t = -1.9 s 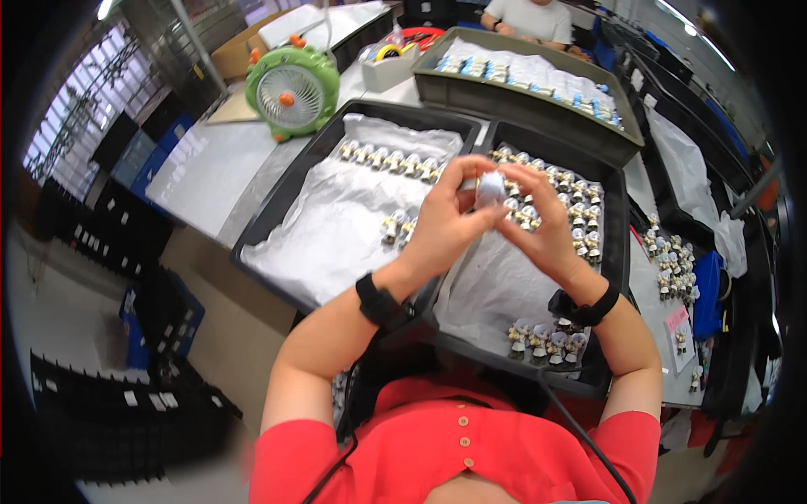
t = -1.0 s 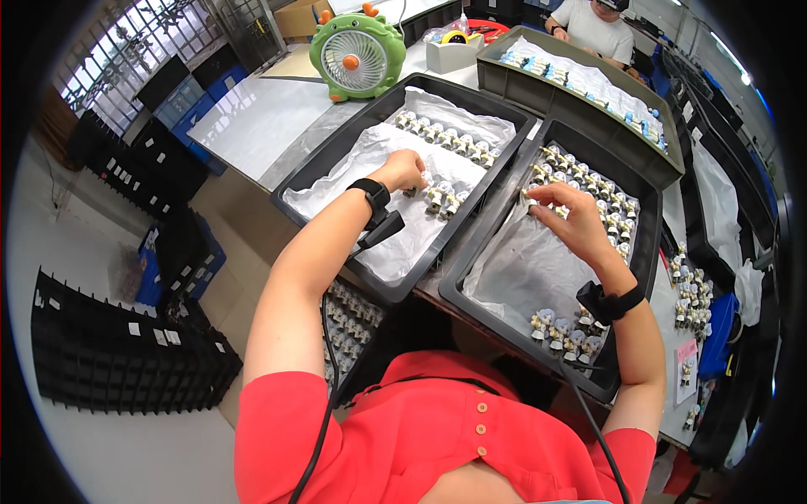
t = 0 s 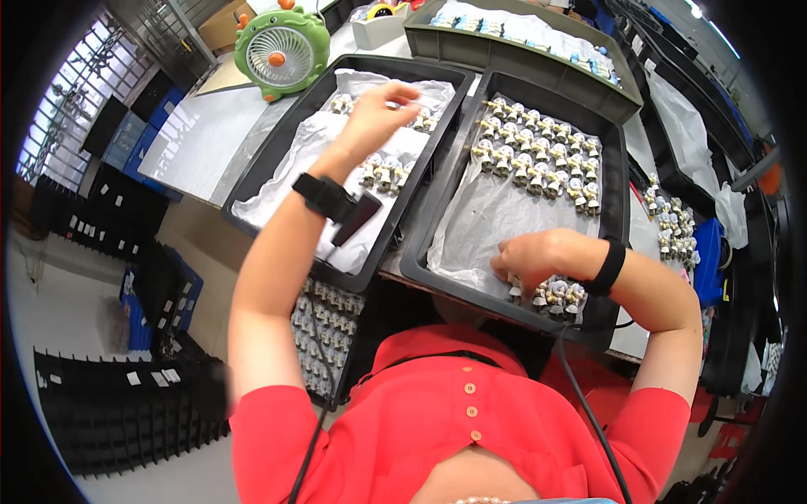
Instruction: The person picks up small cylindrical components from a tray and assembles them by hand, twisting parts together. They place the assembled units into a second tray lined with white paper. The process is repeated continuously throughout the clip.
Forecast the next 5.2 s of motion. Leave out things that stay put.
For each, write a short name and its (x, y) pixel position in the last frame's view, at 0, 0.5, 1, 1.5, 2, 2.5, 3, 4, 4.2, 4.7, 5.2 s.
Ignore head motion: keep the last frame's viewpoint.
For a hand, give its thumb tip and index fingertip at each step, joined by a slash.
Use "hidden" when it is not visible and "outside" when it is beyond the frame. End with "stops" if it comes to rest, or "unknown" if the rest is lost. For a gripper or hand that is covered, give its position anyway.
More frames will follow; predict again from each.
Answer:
small white and gold figurine: (517, 285) (494, 133) (476, 123) (485, 127) (490, 124) (494, 127) (499, 126) (496, 137) stops
left hand: (419, 110)/(419, 98) (483, 130)/(493, 122) (489, 153)/(479, 108) (494, 161)/(475, 110) (495, 157)/(482, 113) (484, 136)/(488, 123) (477, 132)/(491, 122) (479, 149)/(504, 130) (476, 144)/(505, 131) (476, 136)/(504, 130) (477, 136)/(504, 125)
right hand: (530, 301)/(510, 280) (507, 148)/(503, 126) (493, 146)/(489, 110) (483, 172)/(508, 99) (477, 177)/(507, 102) (481, 179)/(515, 99) (479, 181)/(513, 102) (472, 195)/(504, 110) (471, 196)/(504, 109) (471, 196)/(500, 117) (471, 196)/(497, 118)

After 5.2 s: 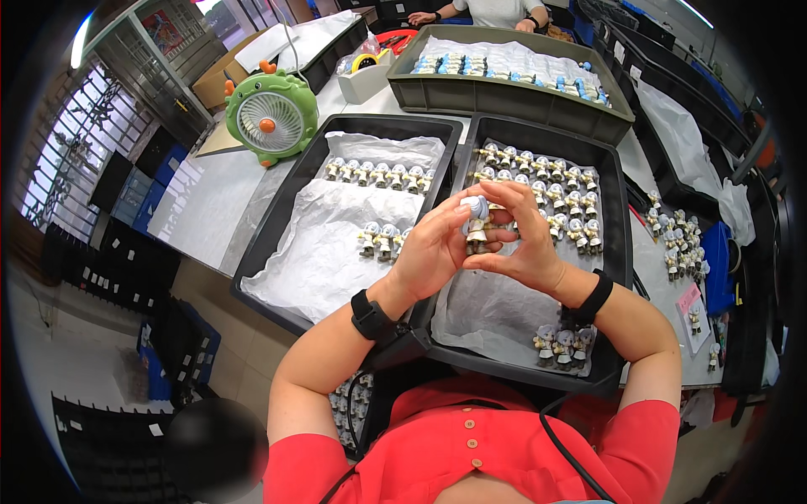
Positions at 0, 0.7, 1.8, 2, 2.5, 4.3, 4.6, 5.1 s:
small white and gold figurine: (475, 222) (476, 220) (352, 232) stops
small white and gold figurine: hidden hidden (570, 309) (570, 309) (564, 301) (473, 211) stops
left hand: (466, 205)/(494, 185) (457, 192)/(490, 180) (366, 227)/(363, 222) (357, 213)/(349, 203) (505, 242)/(515, 217) (482, 221)/(467, 185) (468, 206)/(470, 183) (466, 205)/(470, 182)
right hand: (468, 265)/(485, 182) (469, 260)/(479, 187) (551, 295)/(534, 258) (591, 314)/(573, 279) (573, 292)/(560, 280) (470, 248)/(475, 180) (472, 246)/(480, 176) (473, 244)/(480, 175)

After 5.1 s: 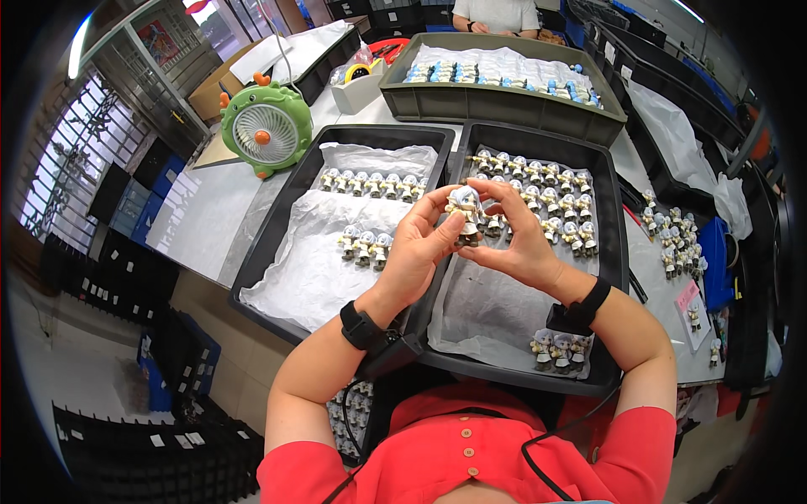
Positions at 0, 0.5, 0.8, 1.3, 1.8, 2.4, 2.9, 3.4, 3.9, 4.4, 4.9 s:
small white and gold figurine: (465, 214) (463, 222) (464, 227) (461, 218) (457, 214) (462, 215) (459, 199) stops
left hand: (458, 212)/(462, 189) (464, 215)/(477, 200) (452, 210)/(484, 198) (445, 201)/(479, 190) (439, 201)/(470, 192) (442, 205)/(467, 191) (452, 208)/(449, 176) (460, 213)/(450, 172) stops
right hand: (466, 251)/(471, 182) (471, 248)/(474, 194) (465, 261)/(478, 185) (467, 256)/(483, 177) (468, 249)/(485, 220) (466, 248)/(486, 227) (481, 218)/(482, 182) (490, 207)/(476, 182) stops

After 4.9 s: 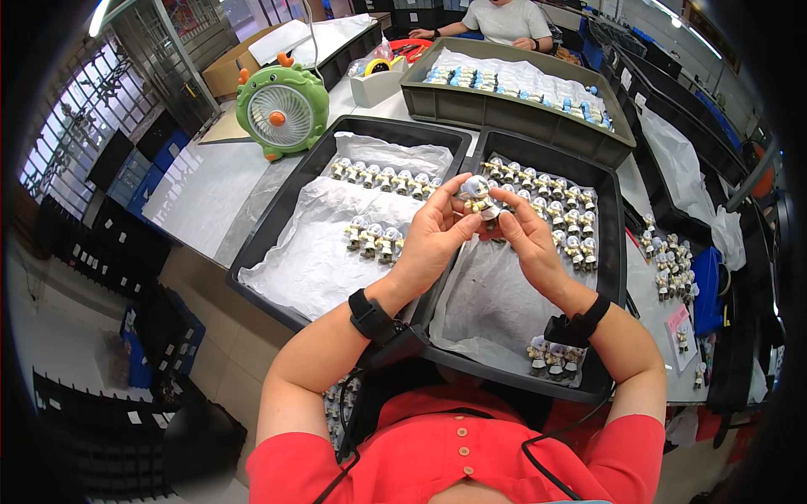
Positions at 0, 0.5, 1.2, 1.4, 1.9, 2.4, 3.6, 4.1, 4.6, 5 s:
small white and gold figurine: (480, 200) (476, 201) (332, 222) (338, 228) (341, 225) hidden (339, 229) stops
small white and gold figurine: (537, 353) (537, 353) (537, 353) (537, 353) (537, 353) (539, 353) (495, 216) (501, 213) (498, 229) (501, 227)
left hand: (478, 216)/(470, 175) (477, 212)/(468, 176) (346, 213)/(331, 208) (349, 223)/(335, 210) (350, 214)/(344, 206) (445, 181)/(445, 166) (495, 225)/(488, 189) (488, 218)/(493, 183) (502, 233)/(505, 203) (491, 219)/(512, 200)
right hand: (504, 214)/(488, 191) (501, 209)/(486, 189) (487, 224)/(483, 203) (490, 229)/(485, 218) (482, 266)/(476, 257) (531, 357)/(521, 328) (481, 255)/(508, 168) (484, 248)/(520, 169) (484, 254)/(499, 203) (480, 265)/(525, 173)

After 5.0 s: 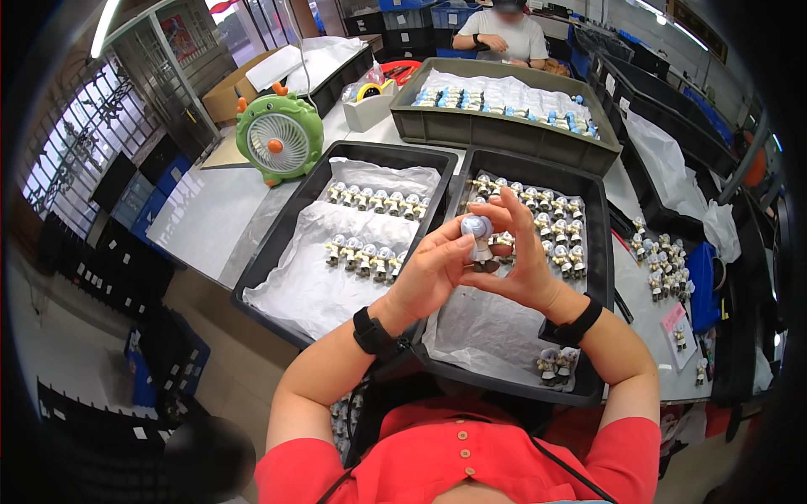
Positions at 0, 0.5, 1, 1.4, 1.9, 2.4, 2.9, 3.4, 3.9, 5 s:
small white and gold figurine: (479, 241) (473, 227) (467, 220) (469, 221) (464, 218) (464, 220) (342, 207) (322, 245) stops
small white and gold figurine: (547, 364) (547, 364) (547, 364) (547, 364) (547, 364) (547, 364) (547, 364) (547, 364) (548, 360) (462, 234)
left hand: (470, 234)/(492, 214) (453, 218)/(481, 204) (447, 213)/(468, 195) (445, 217)/(467, 194) (451, 214)/(457, 184) (460, 220)/(458, 186) (356, 205)/(344, 187) (325, 246)/(319, 239) (309, 219)/(304, 205) (472, 235)/(476, 204)
right hand: (466, 277)/(500, 188) (471, 262)/(495, 187) (477, 252)/(492, 231) (475, 252)/(491, 219) (486, 232)/(491, 192) (488, 231)/(481, 199) (483, 232)/(483, 195) (494, 257)/(481, 232) (563, 369)/(545, 351) (471, 275)/(469, 194)

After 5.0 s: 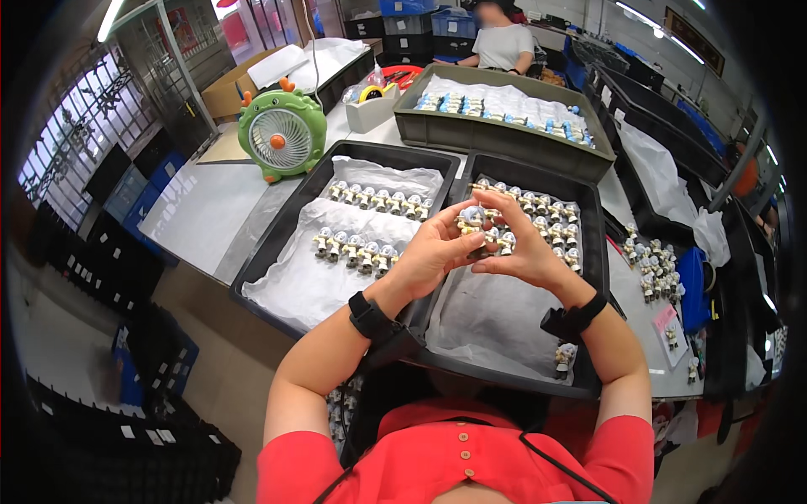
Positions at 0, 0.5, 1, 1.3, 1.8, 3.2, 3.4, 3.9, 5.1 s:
small white and gold figurine: (473, 228) (477, 230) (486, 231) (485, 239) (486, 243) (472, 222) (471, 220) (476, 217) (479, 237)
left hand: (478, 231)/(480, 203) (462, 220)/(479, 218) (463, 227)/(485, 227) (464, 227)/(483, 229) (484, 257)/(491, 238) (450, 216)/(469, 212) (453, 216)/(468, 206) (453, 216)/(467, 197) (454, 224)/(483, 244)
right hand: (475, 271)/(476, 193) (475, 268)/(474, 210) (476, 270)/(482, 212) (475, 272)/(479, 213) (471, 269)/(471, 219) (473, 260)/(494, 230) (475, 258)/(495, 236) (479, 252)/(497, 233) (505, 220)/(486, 249)

